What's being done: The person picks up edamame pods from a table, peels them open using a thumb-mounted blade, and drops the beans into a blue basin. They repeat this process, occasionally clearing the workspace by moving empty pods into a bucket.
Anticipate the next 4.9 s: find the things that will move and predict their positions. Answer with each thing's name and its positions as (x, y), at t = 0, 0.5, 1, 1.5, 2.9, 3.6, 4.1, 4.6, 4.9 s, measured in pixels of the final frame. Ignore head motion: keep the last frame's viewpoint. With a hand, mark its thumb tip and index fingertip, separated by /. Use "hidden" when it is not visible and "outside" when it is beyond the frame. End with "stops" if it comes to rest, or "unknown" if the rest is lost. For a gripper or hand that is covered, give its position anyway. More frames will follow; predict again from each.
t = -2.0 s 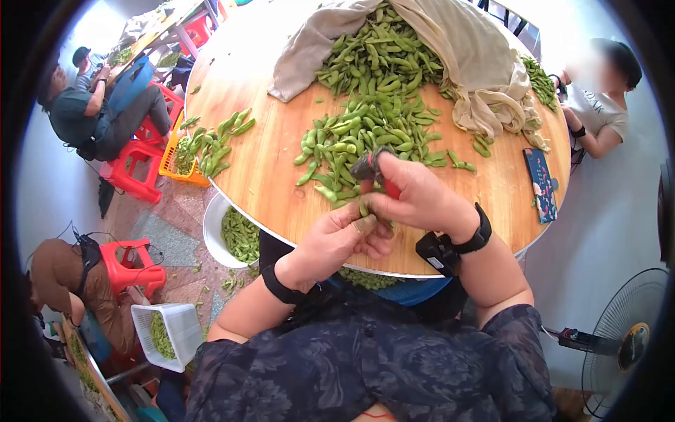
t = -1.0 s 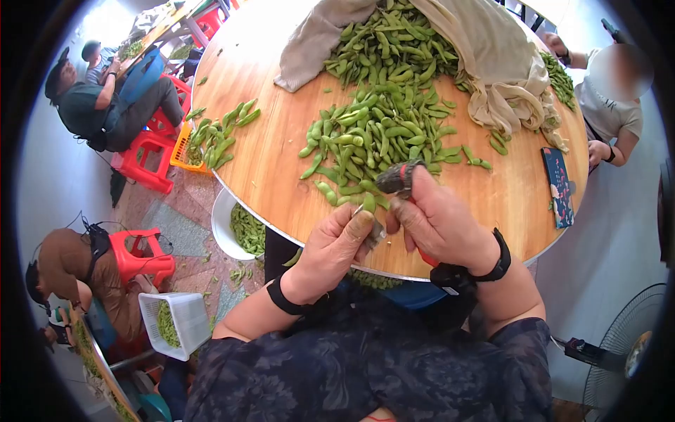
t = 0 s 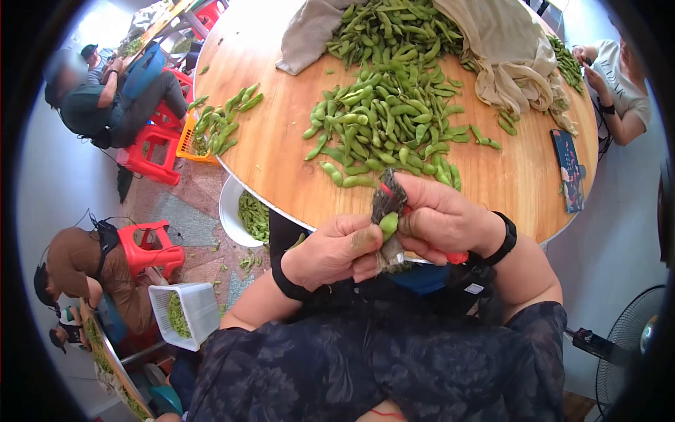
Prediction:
small red-handled knife: (443, 252) hidden hidden hidden (382, 234) (396, 277) (404, 303) (393, 275) (399, 250)
green edamame pod: (387, 226) (357, 205) (340, 189) (355, 239) hidden hidden hidden hidden hidden
green edamame pod: hidden hidden hidden hidden (349, 225) (384, 250) (378, 254) (366, 266) (359, 259)
left hand: (375, 224)/(390, 250) (372, 213)/(358, 211) (331, 182)/(351, 203) (357, 236)/(368, 248) (342, 239)/(358, 237) (381, 266)/(366, 264) (379, 272)/(365, 262) (359, 268)/(349, 283) (353, 266)/(338, 277)
right hand: (399, 216)/(385, 225) (369, 209)/(379, 198) (348, 194)/(370, 183) (372, 254)/(374, 242) (350, 215)/(356, 203) (395, 249)/(392, 242) (383, 253)/(373, 259) (376, 273)/(381, 243) (388, 269)/(391, 248)

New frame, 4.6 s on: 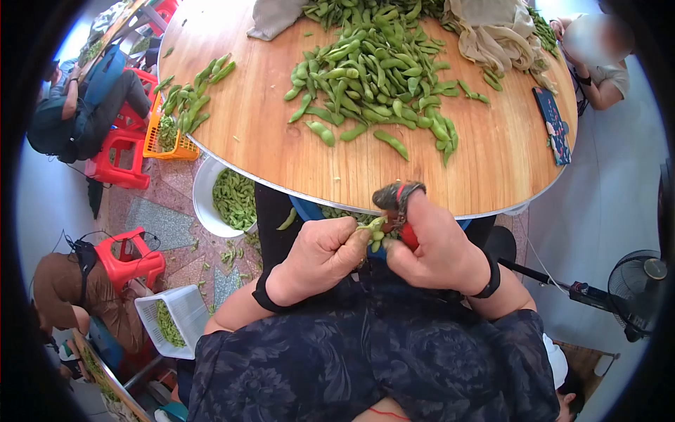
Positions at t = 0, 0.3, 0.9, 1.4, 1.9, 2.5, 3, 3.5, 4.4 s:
small red-handled knife: (407, 234) (410, 206) (413, 155) (427, 237) (418, 254) (406, 274) (406, 233) hidden hidden
curved green edamame pod: (391, 143) (391, 143) (386, 144) (378, 188) (386, 218) (376, 216) (370, 239) (361, 255) (354, 251)
left hand: (367, 233)/(355, 253) (360, 231)/(343, 247) (238, 214)/(242, 202) (376, 219)/(376, 220) (378, 241)/(365, 241) (365, 231)/(350, 229) (352, 236)/(340, 261) (361, 243)/(345, 266) (357, 253)/(347, 259)
right hand: (388, 235)/(389, 200) (399, 229)/(400, 205) (400, 151)/(401, 132) (401, 202)/(389, 191) (396, 225)/(385, 222) (377, 223)/(370, 225) (376, 238)/(382, 214) (376, 249)/(392, 240) (377, 256)/(388, 242)

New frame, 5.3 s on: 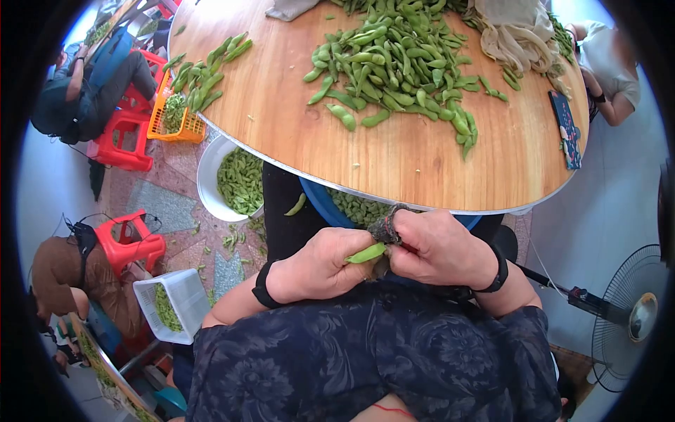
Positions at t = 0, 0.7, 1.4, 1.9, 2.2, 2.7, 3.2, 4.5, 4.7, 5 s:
small red-handled knife: hidden hidden (415, 213) (447, 272) (432, 272) (429, 233) hidden hidden (497, 220) (491, 231)
plump light green edamame pod: (342, 116) (335, 140) (386, 208) (399, 240) (392, 221) (395, 226) (386, 249) hidden hidden hidden
long green edamame pod: hidden hidden hidden hidden hidden hidden hidden (472, 132) (452, 182) (398, 193)
left hand: (373, 260)/(380, 258) (275, 208)/(302, 220) (385, 225)/(381, 224) (390, 247)/(384, 269) (391, 231)/(374, 227) (386, 234)/(369, 251) (382, 244)/(364, 269) (365, 241)/(346, 238) (358, 255)/(351, 247) (406, 211)/(427, 199)
right hand: (389, 252)/(404, 241) (352, 146)/(346, 118) (406, 219)/(407, 209) (408, 241)/(398, 241) (402, 221)/(393, 224) (404, 235)/(412, 211) (405, 236)/(407, 220) (495, 143)/(497, 134) (478, 195)/(474, 162) (424, 214)/(425, 181)

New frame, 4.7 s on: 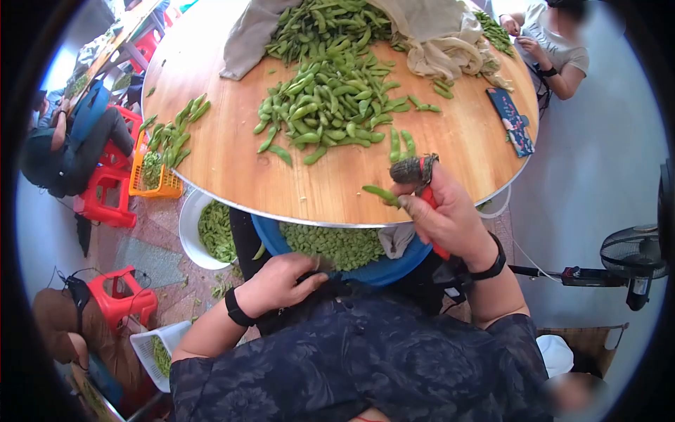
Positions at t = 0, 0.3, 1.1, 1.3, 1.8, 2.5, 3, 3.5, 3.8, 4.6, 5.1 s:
small red-handled knife: (432, 219) (427, 230) (410, 260) (406, 268) (388, 273) (377, 237) (374, 251) hidden hidden (400, 256) (397, 275)
long green edamame pod: (382, 195) (335, 214) (358, 228) (363, 239) (354, 228) (339, 228) (334, 252) hidden hidden hidden hidden
green edamame pod: (408, 143) (408, 143) (408, 143) (408, 143) (408, 143) (408, 143) (408, 143) (408, 143) (413, 139) (357, 223) (357, 250)
left hand: (322, 278)/(316, 273) (344, 228)/(365, 215) (355, 247)/(340, 246) (357, 258)/(362, 273) (352, 250)/(334, 246) (333, 244)/(313, 255) (319, 262)/(297, 269) (187, 238)/(188, 238) (222, 240)/(224, 218) (351, 243)/(340, 237) (347, 270)/(341, 274)
right hand: (408, 201)/(400, 173) (363, 228)/(355, 200) (370, 233)/(367, 225) (368, 240)/(355, 240) (363, 233)/(354, 236) (355, 244)/(355, 216) (358, 253)/(356, 235) (418, 168)/(421, 155) (415, 140)/(417, 119) (375, 229)/(363, 226) (365, 246)/(354, 251)

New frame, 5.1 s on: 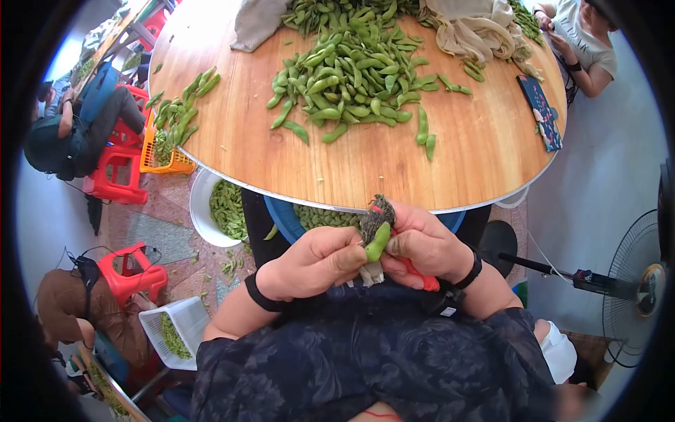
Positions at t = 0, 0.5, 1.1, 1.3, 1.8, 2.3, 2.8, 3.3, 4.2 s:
small red-handled knife: (420, 274) (408, 271) (404, 278) (398, 249) (388, 247) (379, 246) hidden hidden hidden
green edamame pod: (378, 242) (347, 225) (355, 230) (356, 238) (361, 249) (352, 249) (207, 200) hidden hidden
short green edamame pod: (430, 147) (430, 147) (430, 147) (430, 147) (430, 147) (430, 147) (430, 147) (433, 148) (371, 230)
left hand: (365, 264)/(358, 268) (359, 245)/(341, 234) (342, 227)/(358, 252) (345, 234)/(352, 257) (359, 250)/(337, 268) (350, 254)/(328, 264) (223, 223)/(217, 213) (344, 243)/(352, 235) (370, 242)/(369, 245)
right hand: (387, 240)/(375, 245) (377, 222)/(374, 226) (367, 232)/(364, 233) (365, 240)/(370, 232) (372, 245)/(385, 230) (358, 263)/(367, 234) (447, 152)/(453, 144) (441, 146)/(449, 138) (389, 239)/(390, 221)

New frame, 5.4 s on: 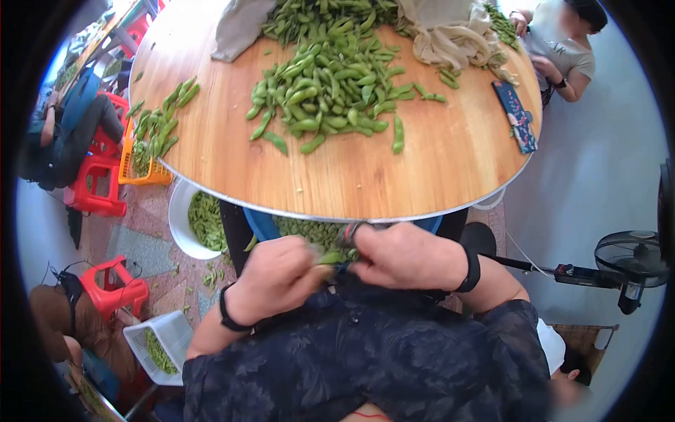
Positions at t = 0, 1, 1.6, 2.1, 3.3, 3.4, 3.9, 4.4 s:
small red-handled knife: hidden hidden (397, 263) (397, 279) hidden hidden (400, 271) (390, 246)
slender green edamame pod: (398, 134) (363, 217) (357, 227) (356, 245) (339, 245) (337, 249) (353, 246) (360, 250)
left hand: (324, 269)/(310, 268) (338, 230)/(355, 240) (346, 241)/(342, 241) (343, 252)/(340, 255) (346, 261)/(328, 264) (344, 262)/(328, 265) (333, 243)/(338, 266) (341, 259)/(348, 257)
right hand: (361, 265)/(365, 247) (367, 264)/(352, 252) (377, 241)/(370, 237) (369, 246)/(354, 249) (344, 251)/(356, 243) (346, 259)/(356, 250) (367, 236)/(364, 244) (378, 247)/(387, 239)

